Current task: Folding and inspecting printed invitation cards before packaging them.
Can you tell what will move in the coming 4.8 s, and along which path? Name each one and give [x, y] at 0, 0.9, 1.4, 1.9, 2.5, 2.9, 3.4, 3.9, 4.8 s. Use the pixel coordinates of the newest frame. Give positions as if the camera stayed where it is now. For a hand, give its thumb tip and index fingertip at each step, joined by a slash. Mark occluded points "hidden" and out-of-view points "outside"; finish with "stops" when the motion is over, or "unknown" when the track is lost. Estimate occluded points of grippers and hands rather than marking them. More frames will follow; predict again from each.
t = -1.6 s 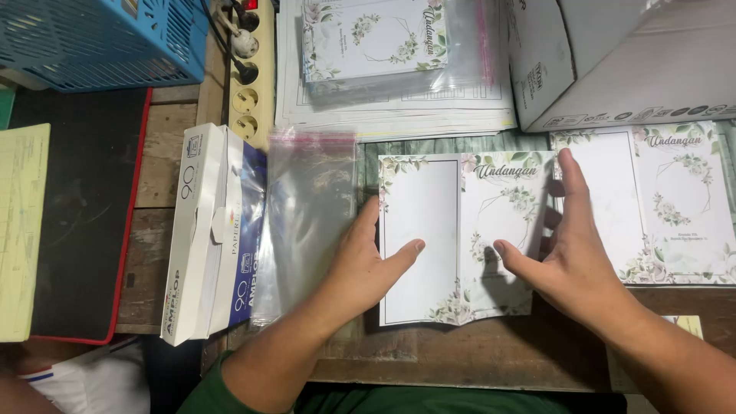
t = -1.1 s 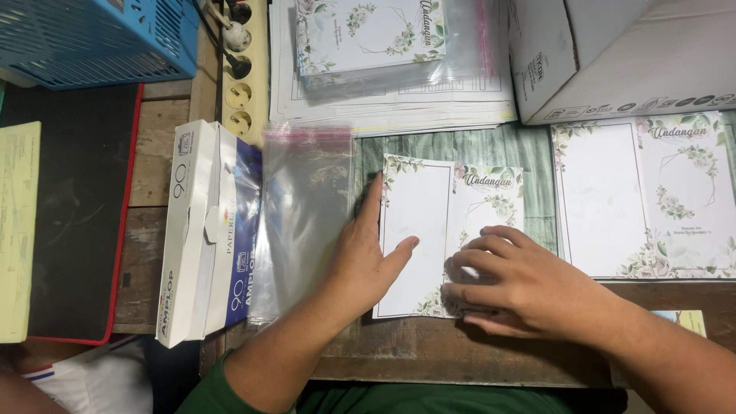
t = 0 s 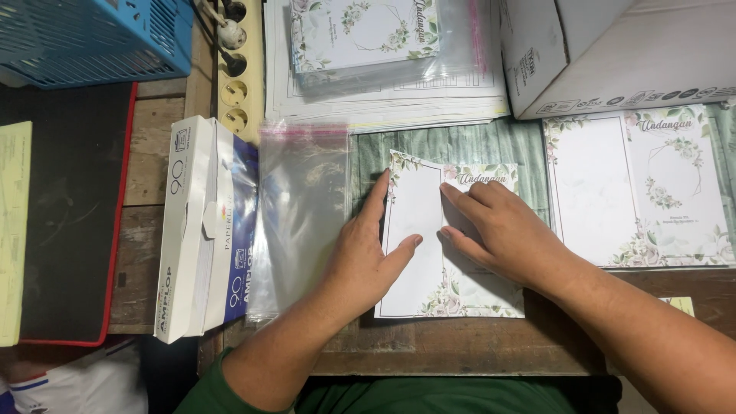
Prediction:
floral invitation card: [445, 238] [448, 241] [449, 241] [449, 240] [449, 240] [449, 240] [447, 240] [449, 240] [508, 201]
left hand: [418, 238]/[385, 171] [415, 222]/[412, 186] [426, 262]/[413, 251] [417, 256]/[419, 225] [415, 254]/[421, 224] [413, 255]/[419, 222] [416, 256]/[419, 219] [420, 259]/[415, 238] [421, 240]/[426, 210]
right hand: [446, 229]/[442, 194] [447, 318]/[443, 300] [449, 313]/[445, 300] [458, 316]/[443, 295] [460, 312]/[444, 290] [459, 315]/[446, 291] [461, 325]/[446, 292] [452, 299]/[448, 261] [611, 198]/[609, 140]

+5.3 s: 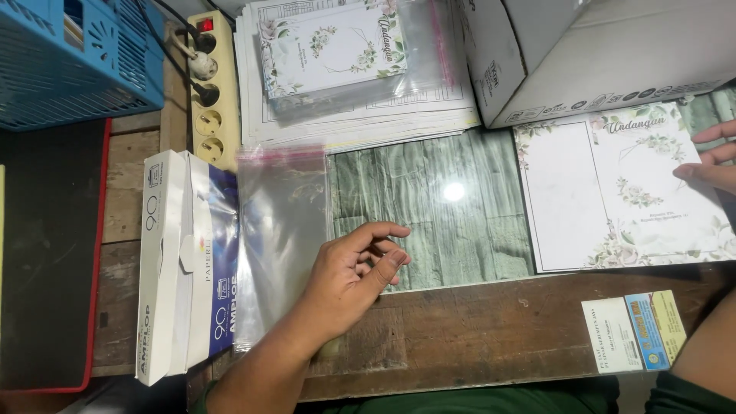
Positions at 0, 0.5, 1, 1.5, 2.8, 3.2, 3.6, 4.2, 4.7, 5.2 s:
floral invitation card: [562, 195] [606, 188] stops
floral invitation card: [335, 49] [335, 49] [335, 49] [333, 47] [369, 199] [374, 208] [363, 207] [374, 210] [421, 187] [462, 176]
clear plastic sleeve: [357, 49] [357, 49] [357, 49] [353, 47] [386, 203] [389, 212] [386, 210] [391, 216] [417, 201] [451, 192]
left hand: [399, 256]/[408, 237] [402, 262]/[409, 240] [381, 245]/[365, 255] [404, 278]/[382, 293] [356, 231]/[362, 219] [354, 233]/[357, 218] [353, 237]/[355, 221] [363, 243]/[356, 210] [300, 233]/[340, 201] [318, 211]/[321, 192]

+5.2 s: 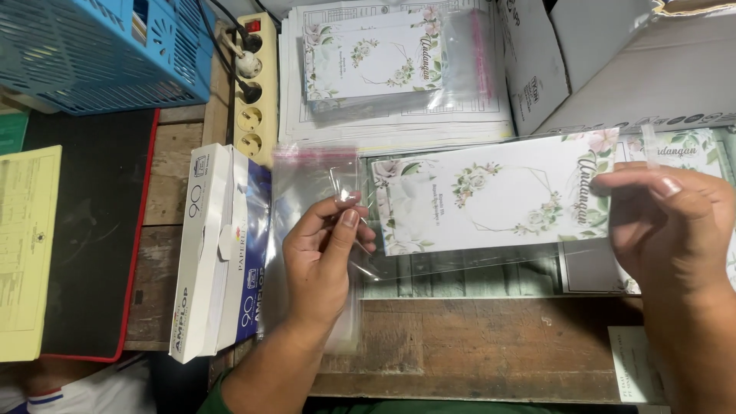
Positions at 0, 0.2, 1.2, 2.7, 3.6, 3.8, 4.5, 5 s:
floral invitation card: [495, 193] [522, 180] [528, 169] [527, 174] [522, 176] [523, 176] [516, 224] [505, 231]
clear plastic sleeve: [483, 209] [477, 209] [322, 272] [314, 258] [312, 248] [310, 241] [312, 246] [313, 251]
left hand: [352, 218]/[356, 200] [320, 218]/[283, 190] [322, 314]/[323, 310] [367, 356]/[314, 307] [365, 314]/[318, 262] [368, 309]/[317, 256] [365, 304]/[325, 259] [357, 301]/[330, 274]
right hand: [650, 181]/[614, 179] [697, 169]/[648, 169] [647, 193]/[615, 171] [642, 191]/[613, 173] [638, 192]/[607, 173] [636, 190]/[607, 175] [605, 192]/[595, 174] [569, 209]/[559, 183]

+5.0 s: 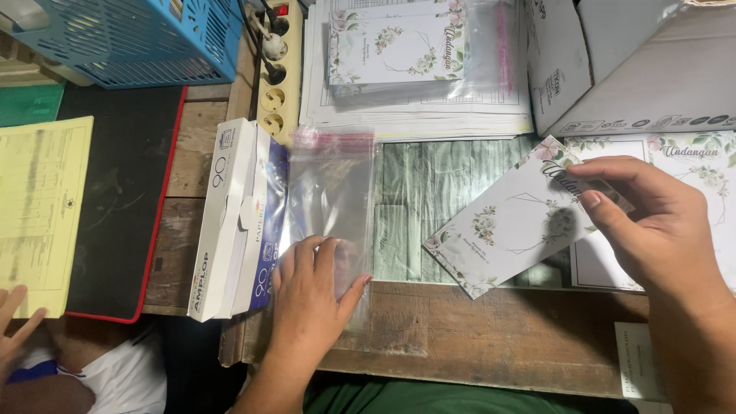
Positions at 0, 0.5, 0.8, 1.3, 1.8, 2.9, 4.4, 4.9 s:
floral invitation card: [517, 216] [516, 218] [516, 219] [516, 220] [517, 220] [475, 232] [455, 249] [460, 250]
left hand: [367, 279]/[342, 251] [317, 261]/[319, 236] [311, 252]/[305, 221] [380, 266]/[349, 224] [382, 268]/[350, 224] [488, 312]/[441, 189] [413, 225]/[402, 219] [461, 282]/[472, 219]
right hand: [583, 196]/[575, 171] [583, 195]/[574, 174] [582, 193]/[572, 174] [582, 194]/[571, 176] [582, 197]/[572, 175] [522, 249]/[525, 161] [506, 237]/[504, 195] [495, 250]/[479, 211]

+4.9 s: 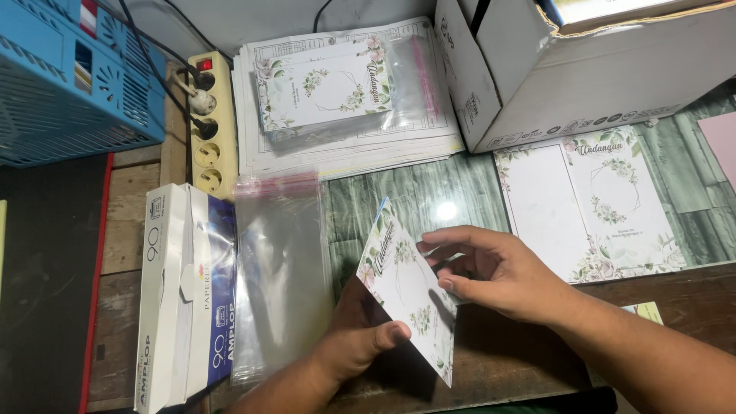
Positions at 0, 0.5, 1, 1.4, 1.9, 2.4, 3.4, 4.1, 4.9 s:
floral invitation card: [408, 287] [403, 291] [431, 266] [417, 261] [415, 262] [416, 262] [408, 266] [409, 266] [418, 276]
left hand: [407, 328]/[414, 254] [405, 341]/[408, 241] [397, 291]/[354, 232] [379, 263]/[339, 218] [371, 262]/[337, 209] [372, 259]/[344, 217] [364, 278]/[340, 221] [367, 278]/[343, 220] [377, 287]/[362, 225]
right hand: [442, 279]/[422, 243] [446, 286]/[427, 252] [461, 257]/[463, 191] [461, 252]/[462, 179] [454, 294]/[426, 244] [442, 318]/[416, 293] [453, 350]/[422, 323] [445, 344]/[408, 305] [432, 309]/[416, 257]

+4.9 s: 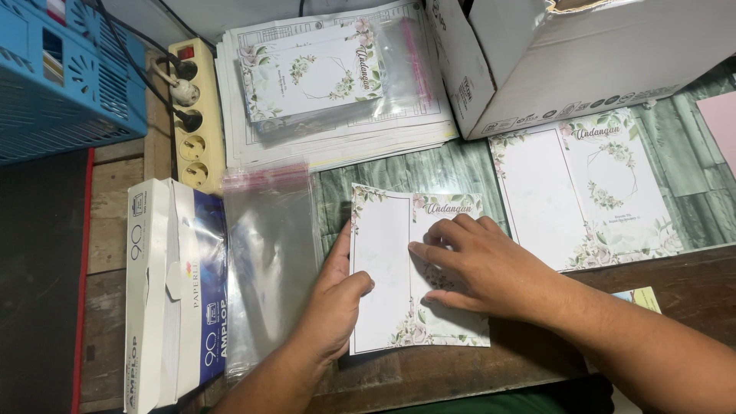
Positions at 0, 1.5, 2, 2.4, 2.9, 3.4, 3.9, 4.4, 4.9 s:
floral invitation card: [414, 269] [407, 265] [403, 259] [402, 261] [405, 260] [405, 261] [403, 259] [391, 251] [392, 234]
left hand: [372, 281]/[355, 218] [363, 276]/[349, 209] [358, 272]/[338, 203] [361, 273]/[343, 206] [359, 273]/[338, 205] [362, 272]/[341, 204] [359, 270]/[337, 204] [346, 262]/[326, 209] [349, 253]/[324, 209]
right hand: [429, 302]/[412, 249] [418, 264]/[407, 223] [420, 357]/[400, 327] [409, 279]/[401, 228] [423, 380]/[419, 347] [413, 320]/[404, 283] [414, 335]/[391, 289] [420, 311]/[395, 280] [439, 283]/[421, 274]

